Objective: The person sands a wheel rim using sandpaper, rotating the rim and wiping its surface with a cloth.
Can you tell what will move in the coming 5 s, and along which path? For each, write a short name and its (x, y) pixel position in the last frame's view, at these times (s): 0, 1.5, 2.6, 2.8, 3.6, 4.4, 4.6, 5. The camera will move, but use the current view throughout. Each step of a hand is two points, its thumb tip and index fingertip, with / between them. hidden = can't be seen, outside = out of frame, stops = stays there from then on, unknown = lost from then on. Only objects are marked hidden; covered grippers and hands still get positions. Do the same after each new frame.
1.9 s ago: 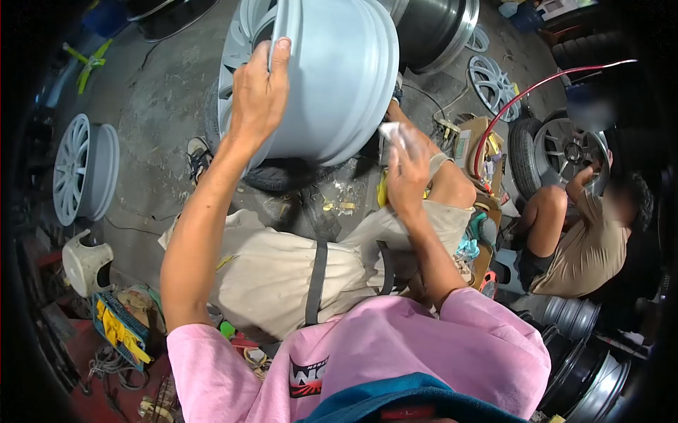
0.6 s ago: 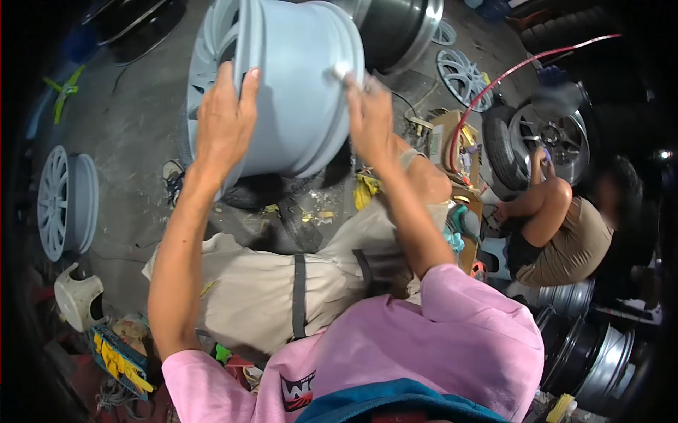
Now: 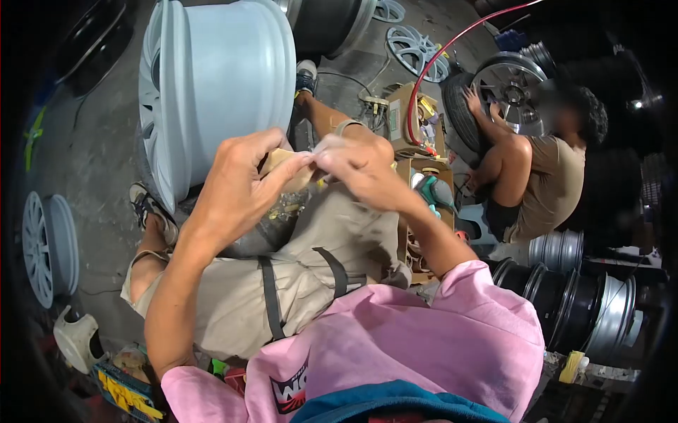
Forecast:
light grey primed wheel rim: (217, 93) (217, 93) (217, 93) (217, 93) (191, 83) (187, 95) (188, 96) (192, 104)
folded piece of sandpaper: (284, 167) (274, 160) (269, 155) (253, 144) hidden (266, 8) (279, 146) (328, 134)
left hand: (303, 162)/(277, 165) (287, 152)/(261, 157) (263, 143)/(241, 156) (235, 129)/(223, 152) (164, 124)/(154, 128) (165, 118)/(190, 155) (167, 113)/(196, 141) (111, 136)/(123, 147)
right hand: (327, 158)/(319, 163) (365, 62)/(362, 55) (291, 112)/(287, 112) (241, 153)/(234, 166) outside/(208, 5) (263, 15)/(265, 8) (277, 161)/(270, 144) (318, 130)/(308, 129)

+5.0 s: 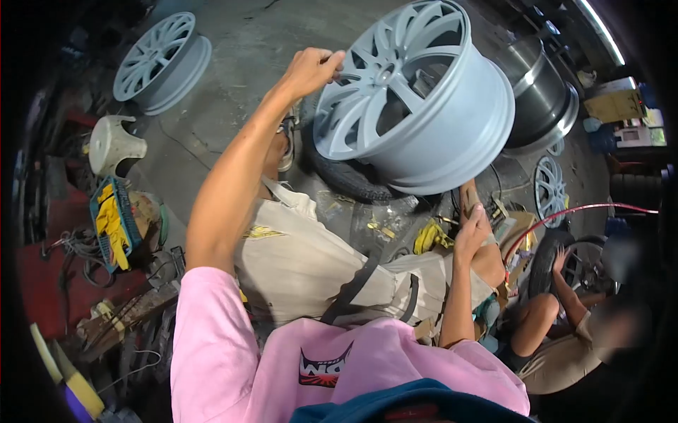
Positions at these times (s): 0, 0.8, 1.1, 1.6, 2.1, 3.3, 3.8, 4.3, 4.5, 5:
light grey primed wheel rim: (415, 104) (418, 98) (414, 96) (401, 94) (412, 94) (420, 90) (418, 93) (417, 92) (419, 92) (421, 96)
folded piece of sandpaper: (479, 214) (442, 195) (514, 128) (490, 75) (449, 126) (436, 102) (457, 32) (472, 32) (450, 124) (473, 35)
left hand: (348, 58)/(341, 75) (335, 124)/(329, 115) (374, 125)/(351, 129) (371, 113)/(351, 123) (356, 103)/(344, 89) (347, 125)/(338, 124) (347, 125)/(339, 124) (345, 126)/(338, 122) (343, 125)/(337, 118) (359, 111)/(339, 107)
right hand: (476, 206)/(468, 198) (443, 190)/(429, 187) (512, 127)/(496, 130) (485, 79)/(487, 72) (458, 130)/(462, 114) (432, 105)/(434, 88) (453, 50)/(451, 38) (470, 33)/(468, 35) (456, 129)/(458, 111) (473, 44)/(470, 41)

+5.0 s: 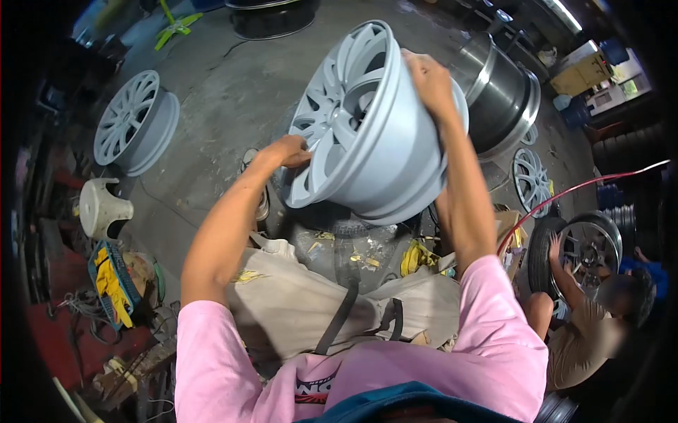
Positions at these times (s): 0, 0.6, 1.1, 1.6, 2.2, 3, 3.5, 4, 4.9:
light grey primed wheel rim: (376, 125) (381, 130) (379, 133) (377, 133) (383, 141) (385, 140) (381, 139) (374, 138) (372, 130)
folded piece of sandpaper: (410, 54) (435, 67) (407, 217) (423, 222) (463, 182) (450, 173) (448, 157) (417, 66) (415, 90)
left hand: (316, 155)/(299, 154) (318, 138)/(298, 145) (300, 171)/(292, 159) (293, 165)/(289, 157) (303, 172)/(295, 163) (315, 158)/(297, 163) (317, 160)/(299, 158) (310, 157)/(290, 160) (305, 167)/(295, 157)
right hand: (411, 63)/(409, 61) (437, 69)/(435, 70) (406, 231)/(408, 214) (426, 223)/(418, 226) (459, 185)/(448, 179) (450, 183)/(453, 168) (447, 160)/(451, 146) (418, 78)/(418, 74) (411, 102)/(411, 90)

